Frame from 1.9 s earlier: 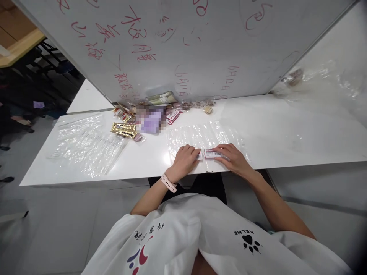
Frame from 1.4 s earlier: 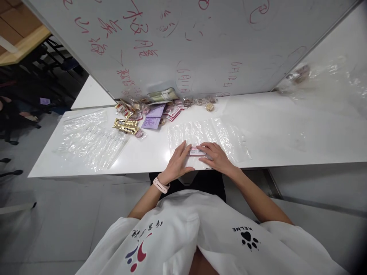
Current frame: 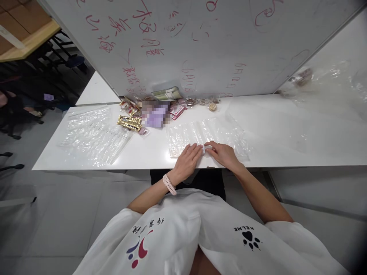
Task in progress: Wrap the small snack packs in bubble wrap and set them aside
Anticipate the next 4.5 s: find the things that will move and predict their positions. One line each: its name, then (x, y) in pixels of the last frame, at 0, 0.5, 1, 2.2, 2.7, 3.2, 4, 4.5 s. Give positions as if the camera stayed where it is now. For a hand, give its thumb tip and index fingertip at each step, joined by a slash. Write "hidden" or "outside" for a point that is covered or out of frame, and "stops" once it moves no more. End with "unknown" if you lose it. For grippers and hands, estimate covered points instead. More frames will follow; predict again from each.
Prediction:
red and white snack pack: (201, 150) (200, 153) (199, 157) (199, 158) hidden hidden hidden hidden
clear bubble wrap sheet: (206, 140) (207, 137) (205, 142) (204, 145) (187, 147) (181, 149) stops
left hand: (192, 157)/(202, 149) (196, 151)/(203, 145) (192, 158)/(201, 151) (196, 160)/(199, 152) (195, 161)/(198, 157) unknown
right hand: (207, 149)/(205, 146) (241, 150)/(237, 149) (240, 148)/(245, 153) (214, 162)/(211, 163) (203, 155)/(201, 153) (189, 166)/(184, 155) (189, 166)/(184, 163) (190, 168)/(184, 158)

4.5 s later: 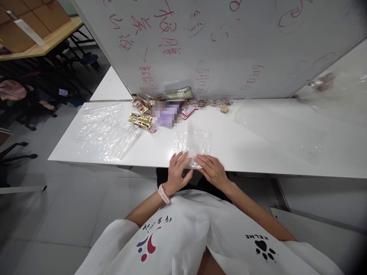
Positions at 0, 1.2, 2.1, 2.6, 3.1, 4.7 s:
clear bubble wrap sheet: (193, 149) (199, 142) (199, 143) (201, 138) (209, 150) hidden
left hand: (190, 169)/(191, 158) (199, 150)/(196, 142) (199, 153)/(198, 143) (200, 132)/(196, 128) (207, 142)/(208, 142) (232, 136)/(229, 137)
right hand: (200, 168)/(194, 158) (205, 149)/(202, 146) (200, 151)/(199, 146) (207, 134)/(204, 132) (209, 154)/(208, 144) unknown

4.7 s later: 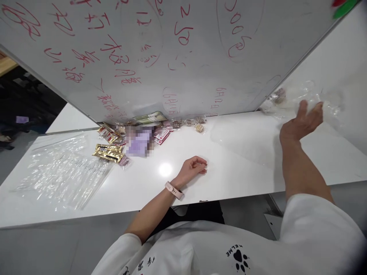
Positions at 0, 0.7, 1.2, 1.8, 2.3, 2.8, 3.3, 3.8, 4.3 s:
clear bubble wrap sheet: (247, 141) (238, 162) (194, 187) (183, 176) (183, 176) (183, 176) (183, 176) (181, 172) (171, 176)
small tan snack pack: (200, 128) (200, 128) (200, 128) (185, 141) (182, 136) (185, 161) (189, 192) (191, 189) hidden
small clear-wrapped brown snack: (192, 122) (192, 122) (192, 122) (192, 122) (191, 123) (187, 137) (191, 189) (194, 188) hidden
left hand: (208, 165)/(206, 164) (200, 157)/(199, 159) (160, 186)/(158, 176) (166, 147)/(170, 140) (185, 143)/(188, 136) (191, 211)/(193, 195) (188, 197)/(179, 178) (188, 191)/(189, 183) (191, 189)/(182, 169)

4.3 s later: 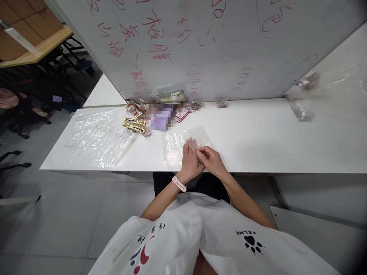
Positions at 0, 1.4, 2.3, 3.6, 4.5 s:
clear bubble wrap sheet: (186, 150) (196, 144) (195, 143) (193, 144) (195, 138)
left hand: (205, 159)/(199, 142) (204, 167)/(201, 147) (194, 158)/(197, 159) (194, 154)/(193, 146) (192, 133)/(191, 127)
right hand: (198, 153)/(198, 154) (206, 159)/(203, 141) (210, 167)/(201, 156) (199, 151)/(195, 145) (201, 144)/(196, 137)

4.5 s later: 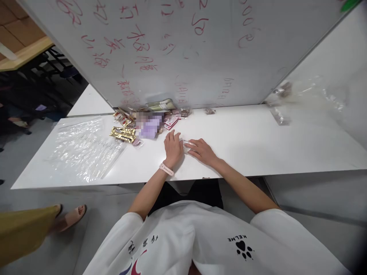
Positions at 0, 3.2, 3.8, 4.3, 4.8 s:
clear bubble wrap sheet: (185, 146) (280, 115) stops
stack of bubble wrap sheets: (320, 95) (205, 143) (240, 142) stops
bubble wrap sheet with black marks: hidden (201, 150) (228, 150) (222, 150) (178, 162)
left hand: (182, 141)/(181, 135) (172, 150)/(171, 142) (191, 159)/(192, 145) (186, 143)/(190, 147) (180, 174)/(181, 183)
right hand: (191, 151)/(186, 145) (226, 145)/(234, 142) (275, 132)/(290, 123) (269, 142)/(267, 140) (171, 173)/(166, 165)

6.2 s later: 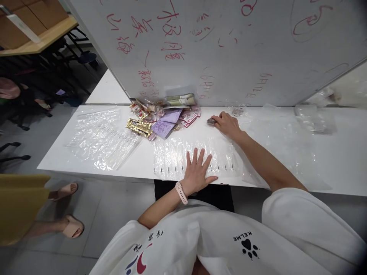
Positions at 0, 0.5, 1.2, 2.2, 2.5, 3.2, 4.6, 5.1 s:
bubble wrap sheet with black marks: (196, 160) (196, 160) (194, 160) (192, 160) (192, 160) (182, 160) (198, 162) (199, 160)
small dark brown snack pack: (212, 121) (197, 159) (206, 163) (207, 159) (206, 158) (204, 162) (203, 167) (202, 160)
left hand: (217, 179)/(212, 156) (201, 171)/(195, 153) (196, 171)/(207, 161) (195, 169)/(203, 159) (199, 165)/(202, 153) (205, 172)/(208, 157) (204, 160)/(201, 162) (201, 165)/(203, 152)
right hand: (215, 121)/(212, 118) (195, 163)/(192, 157) (226, 167)/(231, 159) (228, 168)/(235, 165) (229, 167)/(236, 163) (211, 164)/(207, 158) (200, 166)/(195, 162) (209, 175)/(199, 165)

